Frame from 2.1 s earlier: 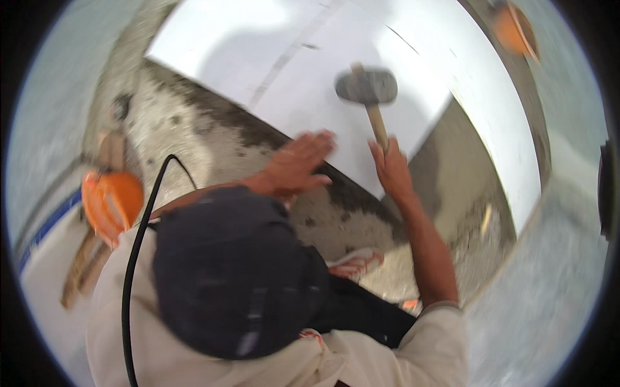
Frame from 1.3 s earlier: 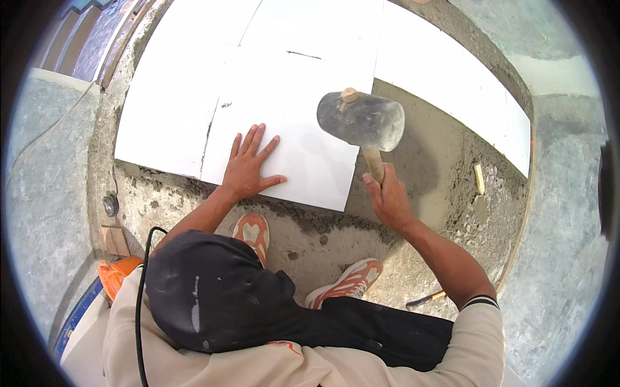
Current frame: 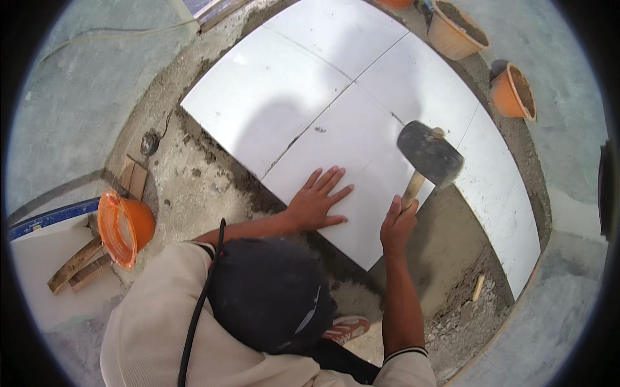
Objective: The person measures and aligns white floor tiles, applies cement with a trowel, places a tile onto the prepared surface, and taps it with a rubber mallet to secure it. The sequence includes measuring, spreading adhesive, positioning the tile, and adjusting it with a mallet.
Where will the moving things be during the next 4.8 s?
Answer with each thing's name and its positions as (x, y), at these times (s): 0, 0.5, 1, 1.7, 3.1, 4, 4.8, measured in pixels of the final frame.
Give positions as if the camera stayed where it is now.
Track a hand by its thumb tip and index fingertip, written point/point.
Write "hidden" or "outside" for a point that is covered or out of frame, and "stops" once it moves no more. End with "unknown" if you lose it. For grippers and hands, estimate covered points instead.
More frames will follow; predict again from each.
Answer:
rubber mallet with wooden handle: (425, 165) (399, 180) (395, 185) (430, 183) (422, 203) (419, 185) (427, 150)
right hand: (392, 198)/(397, 202) (375, 215)/(380, 215) (363, 219)/(370, 221) (404, 226)/(410, 227) (390, 239)/(396, 241) (392, 225)/(401, 229) (394, 185)/(400, 189)

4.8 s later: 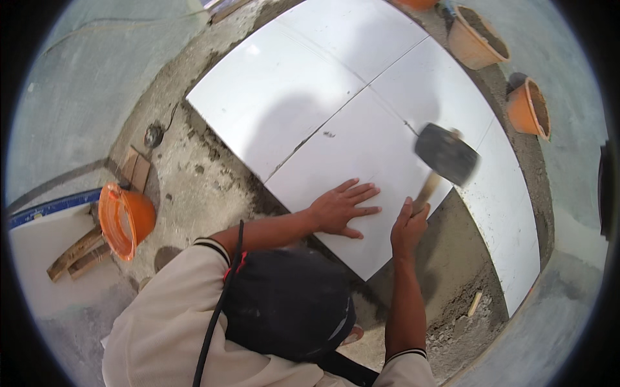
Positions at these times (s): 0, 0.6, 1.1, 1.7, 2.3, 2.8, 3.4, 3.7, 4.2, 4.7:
rubber mallet with wooden handle: (441, 165) (425, 159) (450, 171) (397, 175) (387, 187) (438, 196) (473, 212) (394, 228) (429, 235) (421, 245)
left hand: (363, 234)/(382, 208) (364, 236)/(378, 210) (358, 244)/(373, 221) (358, 244)/(372, 221) (327, 259)/(341, 233) unknown
right hand: (404, 199)/(408, 202) (401, 208)/(413, 205) (397, 210)/(404, 208) (379, 217)/(390, 212) (373, 229)/(381, 225) (388, 228)/(396, 225) (428, 252)/(432, 256) (401, 266)/(408, 267) (403, 266)/(410, 267) (393, 265)/(400, 266)

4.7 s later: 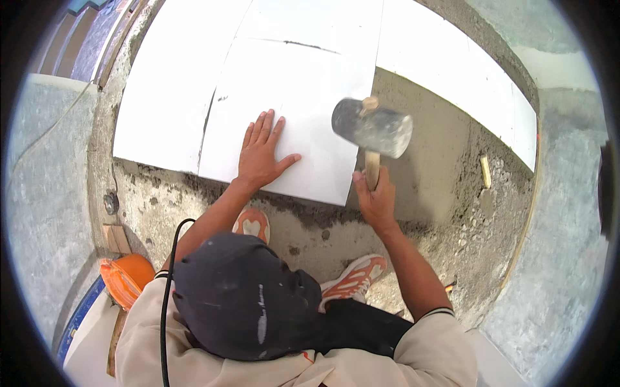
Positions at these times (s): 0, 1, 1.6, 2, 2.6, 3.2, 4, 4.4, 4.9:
rubber mallet with wooden handle: (372, 139) (364, 147) (348, 94) (317, 90) (342, 125) (361, 124) (343, 113) (259, 132) (247, 131)
left hand: (298, 156)/(280, 117) (299, 124)/(293, 96) (303, 121)/(295, 98) (315, 132)/(307, 110) (305, 122)/(295, 98) (304, 124)/(297, 99) (329, 161)/(330, 136) (286, 143)/(283, 130) (272, 146)/(271, 141)
right hand: (356, 175)/(366, 173) (382, 132)/(388, 130) (369, 115)/(375, 112) (350, 99)/(352, 92) (363, 148)/(368, 140) (374, 148)/(377, 137) (346, 176)/(356, 164) (471, 165)/(470, 167) (493, 175)/(492, 179)

